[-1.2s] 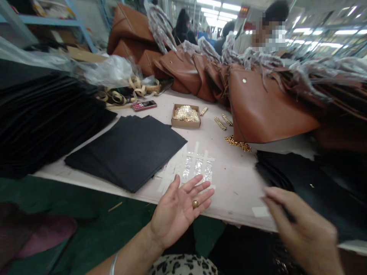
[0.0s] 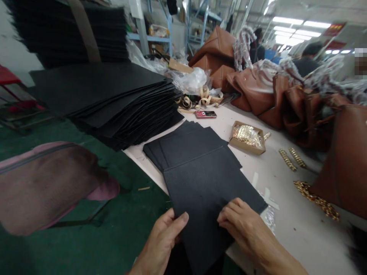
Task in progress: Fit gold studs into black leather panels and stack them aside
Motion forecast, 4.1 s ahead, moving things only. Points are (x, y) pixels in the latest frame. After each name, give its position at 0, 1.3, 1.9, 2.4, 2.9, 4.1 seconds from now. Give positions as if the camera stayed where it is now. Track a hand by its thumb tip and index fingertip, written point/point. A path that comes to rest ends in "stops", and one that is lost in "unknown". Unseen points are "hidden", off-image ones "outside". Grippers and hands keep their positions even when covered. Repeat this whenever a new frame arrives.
black leather panel: (208, 199) (209, 204) (268, 224) (268, 218) (267, 218) (256, 206)
left hand: (189, 211)/(195, 207) (204, 223)/(199, 202) (236, 245)/(269, 236) (251, 268)/(265, 236) (253, 274)/(266, 237) outside/(264, 242)
right hand: (224, 217)/(221, 225) (222, 203)/(229, 193) (300, 224)/(290, 212) (334, 220)/(322, 214) (333, 213)/(330, 215) (260, 229)/(261, 233)

